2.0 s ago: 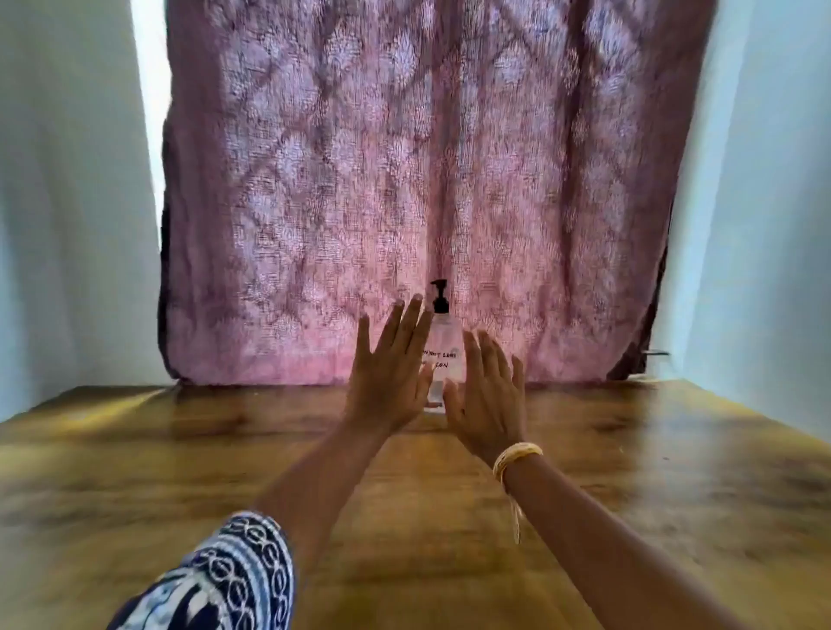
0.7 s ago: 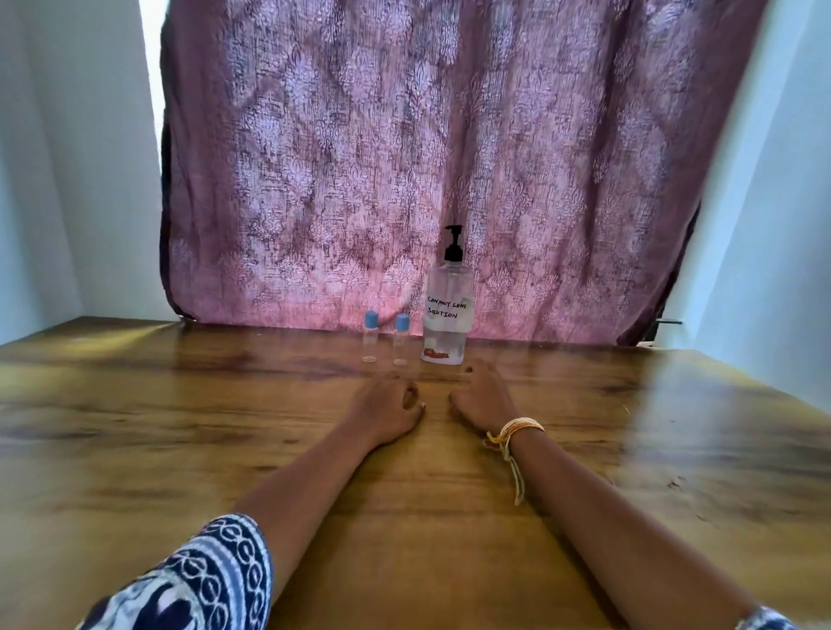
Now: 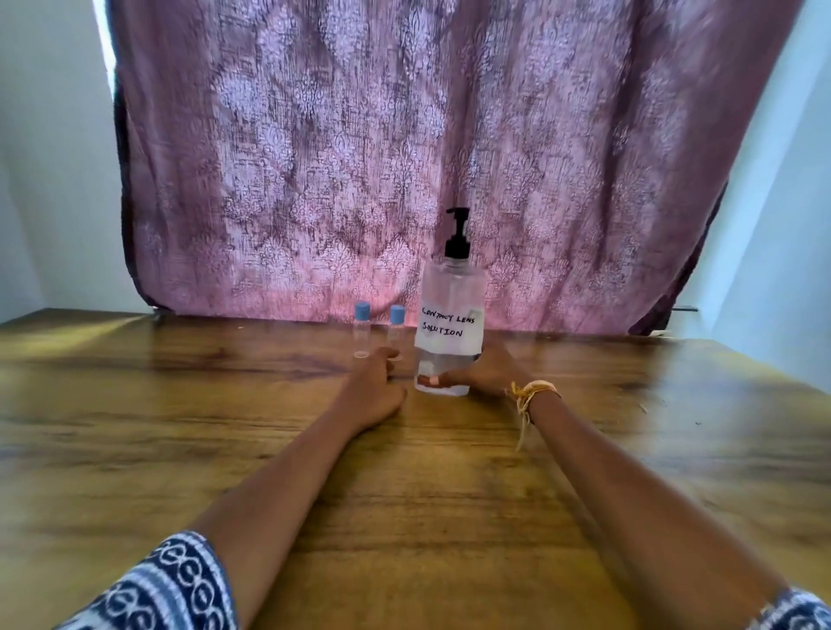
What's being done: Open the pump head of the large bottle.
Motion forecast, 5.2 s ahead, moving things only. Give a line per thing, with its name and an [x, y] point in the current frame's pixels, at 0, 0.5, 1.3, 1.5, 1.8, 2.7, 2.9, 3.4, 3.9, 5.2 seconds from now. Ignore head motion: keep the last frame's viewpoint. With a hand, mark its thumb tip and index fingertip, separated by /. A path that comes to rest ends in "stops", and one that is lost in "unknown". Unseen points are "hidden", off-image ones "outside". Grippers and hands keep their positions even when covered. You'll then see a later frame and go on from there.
large clear labeled bottle: [449, 326] [470, 405] stops
black pump head with tube: [457, 236] [490, 268] [491, 255] [494, 259] [494, 257] [490, 261] [493, 259] [493, 258] [493, 256] [504, 221]
left hand: [403, 387]/[400, 353] [461, 305]/[477, 314] [516, 338]/[489, 312] [519, 338]/[485, 311] [517, 341]/[493, 319] [512, 338]/[494, 320] [511, 336]/[496, 323] [513, 334]/[491, 320] [512, 334]/[495, 322] [527, 336]/[486, 320]
right hand: [431, 382]/[440, 348] [456, 512]/[447, 427] [463, 289]/[470, 276] [472, 294]/[467, 279] [461, 287]/[478, 271] [467, 291]/[472, 260] [456, 291]/[479, 257] [444, 288]/[478, 251] [447, 286]/[481, 248] [466, 254]/[492, 227]

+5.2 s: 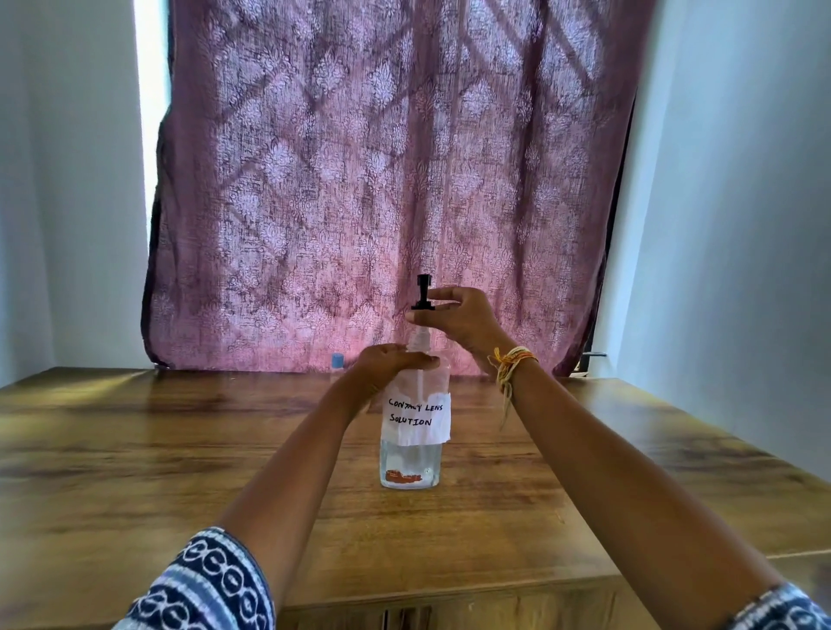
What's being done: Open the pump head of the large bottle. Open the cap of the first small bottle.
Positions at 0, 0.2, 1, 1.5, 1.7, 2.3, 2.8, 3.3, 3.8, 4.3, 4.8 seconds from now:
large clear labeled bottle: [414, 418] [413, 418] [414, 421] [414, 418] [414, 417] [415, 416] [435, 410] [469, 406] stops
black pump head with tube: [423, 300] [429, 266] [526, 172] [519, 387] [530, 416] [544, 461] stops
small clear bottle: hidden hidden hidden hidden hidden [366, 387] [366, 387] [366, 387] [366, 387] [362, 384] [353, 446]
small blue cap: hidden hidden hidden [366, 363] [366, 363] [366, 363] [366, 363] [366, 363] [366, 363] [363, 363] [354, 415]
left hand: [443, 366]/[424, 360] [433, 363]/[426, 366] [426, 360]/[421, 371] [435, 366]/[417, 359] [437, 362]/[415, 355] [429, 471]/[402, 414] [443, 461]/[414, 427] [469, 467]/[437, 423] [337, 425]/[340, 413] [331, 420]/[327, 410] [324, 430]/[338, 423]
right hand: [406, 318]/[424, 300] [417, 284]/[428, 278] [499, 186]/[519, 160] [493, 393]/[515, 391] [503, 423]/[536, 411] [531, 417]/[540, 442] [445, 469]/[455, 425] [486, 460]/[497, 437] [359, 442]/[367, 418] [354, 383]/[370, 378] [347, 450]/[354, 443]

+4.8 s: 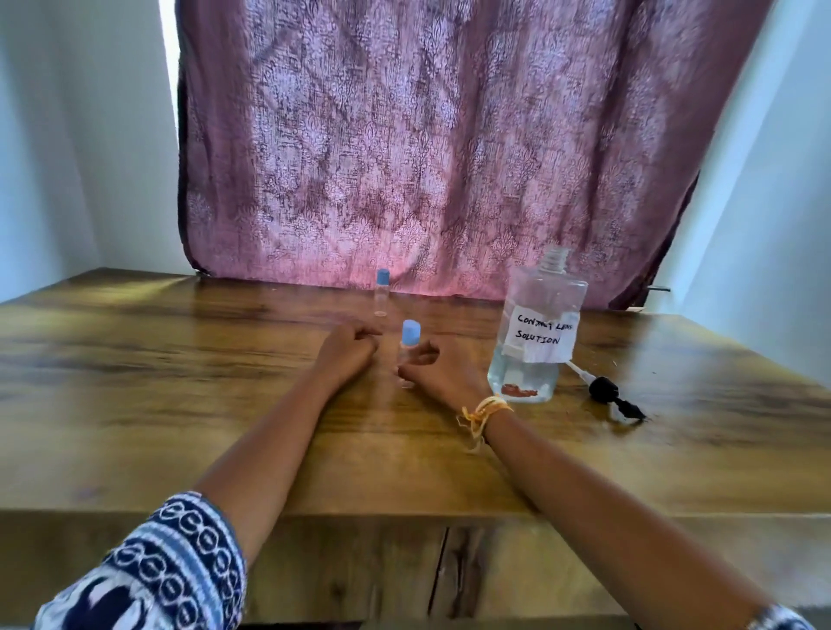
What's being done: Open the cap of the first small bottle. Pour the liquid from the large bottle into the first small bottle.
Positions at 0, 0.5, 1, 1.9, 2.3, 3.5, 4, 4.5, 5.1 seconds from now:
small blue cap: [410, 333] [419, 345] [411, 341] [412, 343] [412, 342] [415, 339] [414, 347] stops
left hand: [374, 346]/[387, 340] [421, 378]/[414, 359] [418, 381]/[404, 382] [423, 386]/[414, 375] [423, 385]/[415, 376] [414, 381]/[406, 368] [417, 383]/[408, 363] [420, 363]/[402, 348] [411, 360]/[405, 344]
right hand: [400, 368]/[407, 362] [406, 390]/[415, 369] [394, 346]/[413, 334] [410, 347]/[411, 335] [403, 349]/[412, 316] [416, 345]/[417, 330] [410, 361]/[426, 339] [467, 380]/[470, 368] [520, 298]/[524, 290]

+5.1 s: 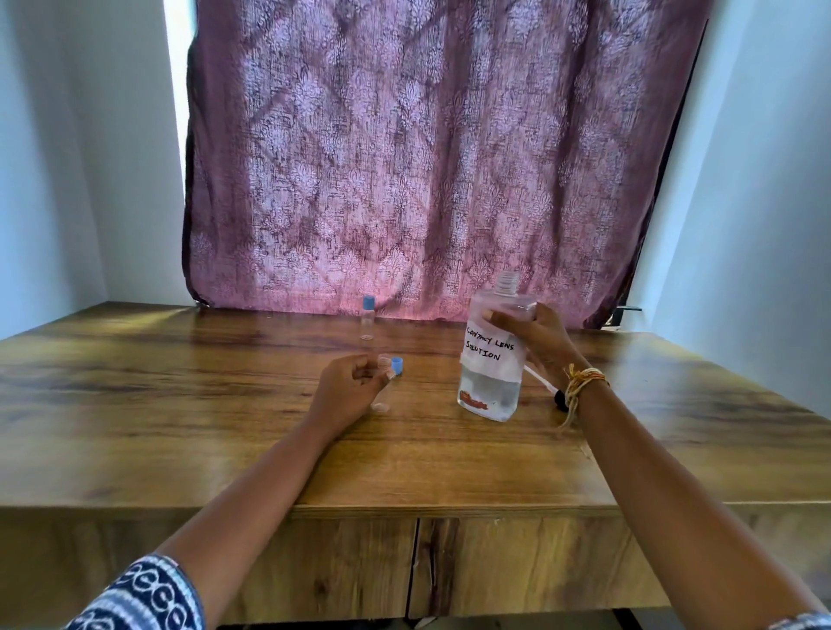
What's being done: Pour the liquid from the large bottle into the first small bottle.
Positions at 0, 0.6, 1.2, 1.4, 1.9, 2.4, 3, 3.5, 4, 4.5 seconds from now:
large clear labeled bottle: [496, 352] [456, 329] [453, 347] [449, 347] [448, 341] stops
left hand: [390, 375]/[385, 361] [398, 375]/[394, 362] [400, 375]/[401, 367] [401, 375]/[403, 368] [404, 374]/[405, 361] stops
right hand: [481, 316]/[489, 310] [425, 341]/[441, 297] [423, 368]/[422, 326] [422, 366]/[419, 329] [416, 359]/[416, 326] [418, 355]/[417, 323] stops

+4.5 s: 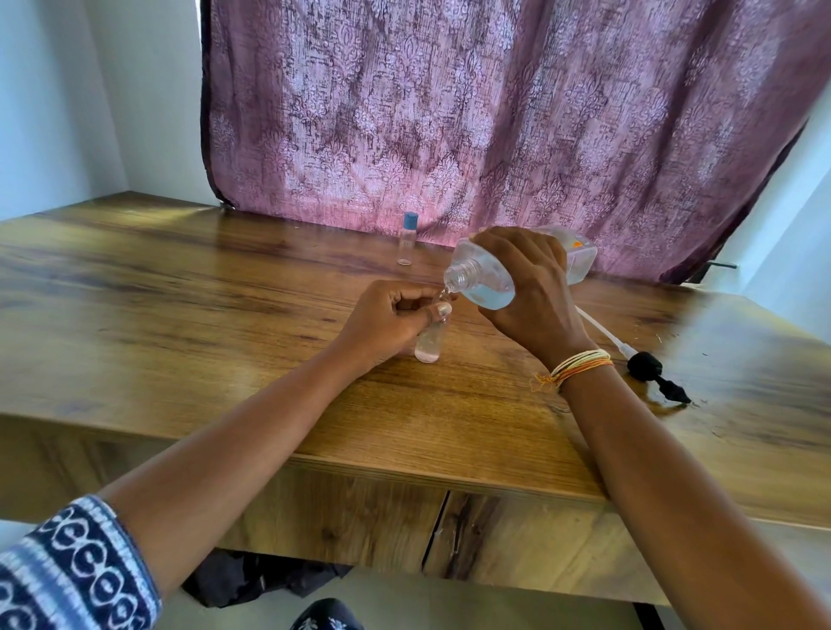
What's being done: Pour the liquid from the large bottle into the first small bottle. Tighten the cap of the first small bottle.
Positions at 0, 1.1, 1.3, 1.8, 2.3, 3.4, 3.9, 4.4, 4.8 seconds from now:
large clear labeled bottle: [515, 269] [517, 268] [517, 267] [512, 269] [513, 252] [552, 248] stops
small blue cap: [441, 293] [441, 293] [441, 293] [441, 293] [441, 293] [441, 293] [437, 292] [467, 279] [442, 292]
right hand: [469, 284]/[476, 244] [469, 284]/[475, 245] [469, 284]/[476, 244] [470, 289]/[475, 245] [475, 279]/[498, 217] [578, 200]/[608, 198] [426, 312]/[415, 299] [465, 275]/[457, 270] [449, 293]/[449, 278]

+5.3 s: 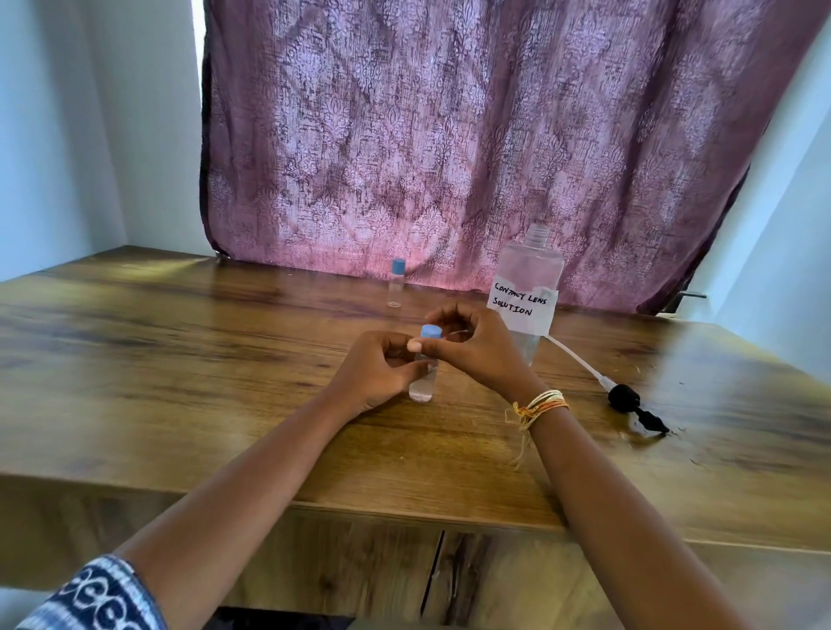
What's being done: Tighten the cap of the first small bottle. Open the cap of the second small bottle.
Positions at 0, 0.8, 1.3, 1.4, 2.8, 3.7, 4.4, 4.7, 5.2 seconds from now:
small clear bottle: [423, 374] [423, 376] [423, 376] [423, 376] [445, 351] stops
small blue cap: [430, 336] [429, 341] [428, 342] [430, 340] [451, 320] stops
small clear bottle with blue cap: [396, 283] [396, 283] [396, 283] [396, 283] [396, 283] [396, 283] [380, 280] [353, 310] [393, 367]
left hand: [433, 366]/[436, 349] [432, 364]/[434, 348] [432, 366]/[432, 349] [432, 367]/[431, 349] [419, 367]/[419, 347] [334, 342]/[337, 329] [342, 326]/[339, 311] [322, 318]/[336, 309] [402, 372]/[406, 358]
right hand: [418, 341]/[424, 320] [429, 340]/[430, 307] [427, 343]/[426, 312] [418, 346]/[422, 318] [434, 376]/[448, 347] [353, 349]/[381, 325] [365, 290]/[381, 292] [337, 323]/[351, 325] [373, 397]/[384, 381]

